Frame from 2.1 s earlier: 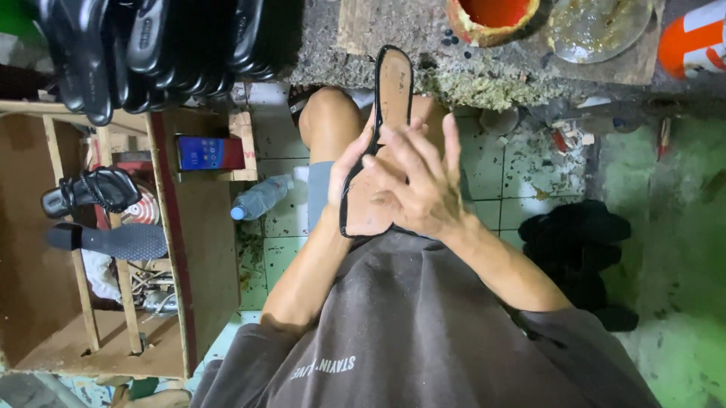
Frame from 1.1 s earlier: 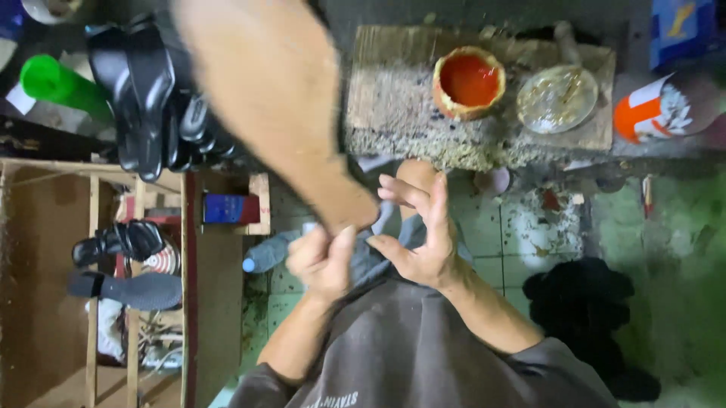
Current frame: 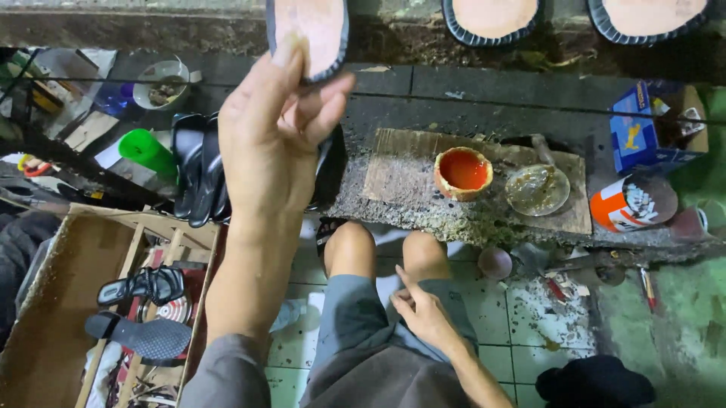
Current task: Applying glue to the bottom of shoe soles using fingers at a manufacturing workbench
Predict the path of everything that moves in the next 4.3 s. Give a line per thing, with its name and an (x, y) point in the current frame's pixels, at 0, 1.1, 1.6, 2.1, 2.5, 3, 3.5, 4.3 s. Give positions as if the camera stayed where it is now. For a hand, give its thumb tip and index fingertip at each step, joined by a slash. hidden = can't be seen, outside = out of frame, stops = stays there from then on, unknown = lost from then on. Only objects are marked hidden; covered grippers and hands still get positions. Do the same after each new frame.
tan shoe sole with black edging: (307, 28) hidden (278, 28) (278, 28) (278, 28) hidden hidden hidden
tan shoe sole with black edging: (211, 172) (211, 172) (221, 153) (227, 150) (217, 195) (350, 263) (369, 261) (381, 271)
left hand: (296, 62)/(309, 63) (300, 199)/(299, 187) (207, 155)/(196, 152) (241, 159)/(221, 148) (214, 188)/(217, 166) (349, 272)/(364, 223) (363, 284)/(377, 227) (376, 290)/(399, 240)
right hand: (396, 300)/(397, 267) (396, 300)/(396, 270) (389, 298)/(389, 272) (395, 296)/(395, 270) (412, 273)/(419, 245) (454, 161)/(478, 149) (453, 236)/(438, 216) (400, 269)/(384, 242)

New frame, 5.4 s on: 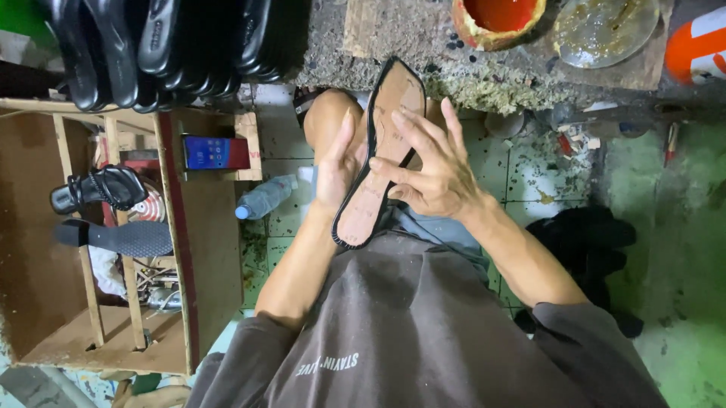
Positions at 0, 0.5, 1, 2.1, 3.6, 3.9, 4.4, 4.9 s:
tan shoe sole with black edging: (383, 153) (383, 128) (355, 100) (376, 174) (364, 154) (359, 157) (383, 152) (381, 141)
left hand: (342, 107)/(393, 96) (363, 100)/(378, 66) (327, 94)/(312, 55) (354, 161)/(391, 111) (336, 119)/(397, 97) (337, 123)/(393, 104) (383, 105)/(418, 88) (370, 107)/(419, 100)
right hand: (387, 199)/(367, 164) (383, 202)/(371, 168) (375, 229)/(385, 166) (397, 151)/(392, 106) outside (472, 74)/(458, 42) (399, 169)/(380, 127) (376, 225)/(347, 203)

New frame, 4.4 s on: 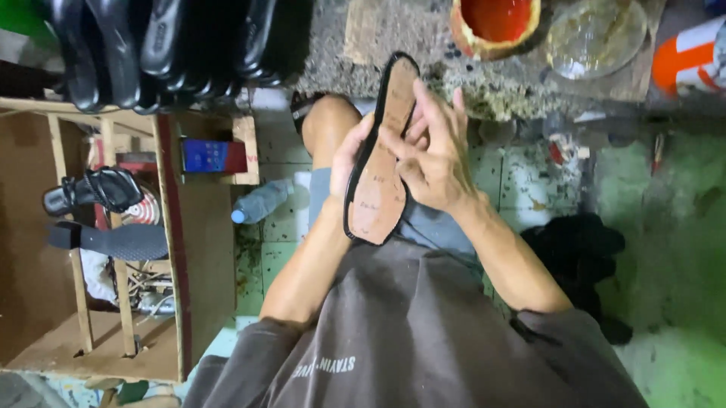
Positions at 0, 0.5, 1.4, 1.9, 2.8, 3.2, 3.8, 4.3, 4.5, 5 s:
tan shoe sole with black edging: (382, 153) (379, 143) (382, 142) (372, 142) (354, 123) (347, 154) outside hidden hidden hidden
left hand: (383, 107)/(417, 92) (369, 110)/(417, 104) (375, 110)/(421, 103) (366, 102)/(404, 97) (329, 113)/(334, 66) (251, 127)/(248, 101) unknown
right hand: (398, 170)/(379, 129) (375, 225)/(346, 203) (373, 225)/(351, 188) (381, 204)/(372, 165) (358, 218)/(405, 145) (412, 192)/(436, 134) (397, 188)/(402, 145) (403, 195)/(404, 152) (396, 196)/(391, 154) (393, 203)/(387, 161)

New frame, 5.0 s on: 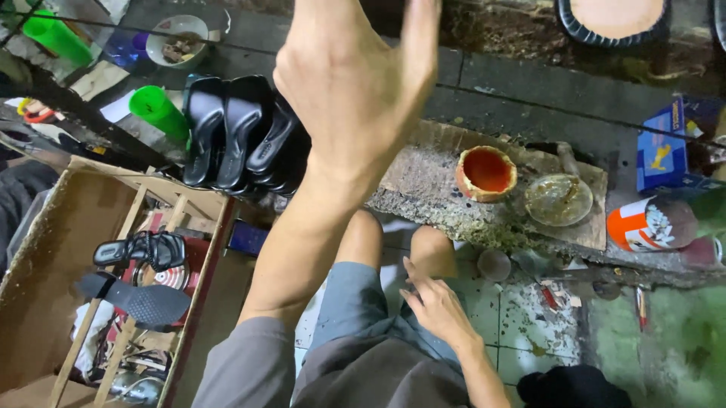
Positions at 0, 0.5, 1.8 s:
left hand: outside outside (277, 245)/(255, 252)
right hand: (405, 297)/(404, 259) (408, 296)/(409, 258) (455, 273)/(479, 243)

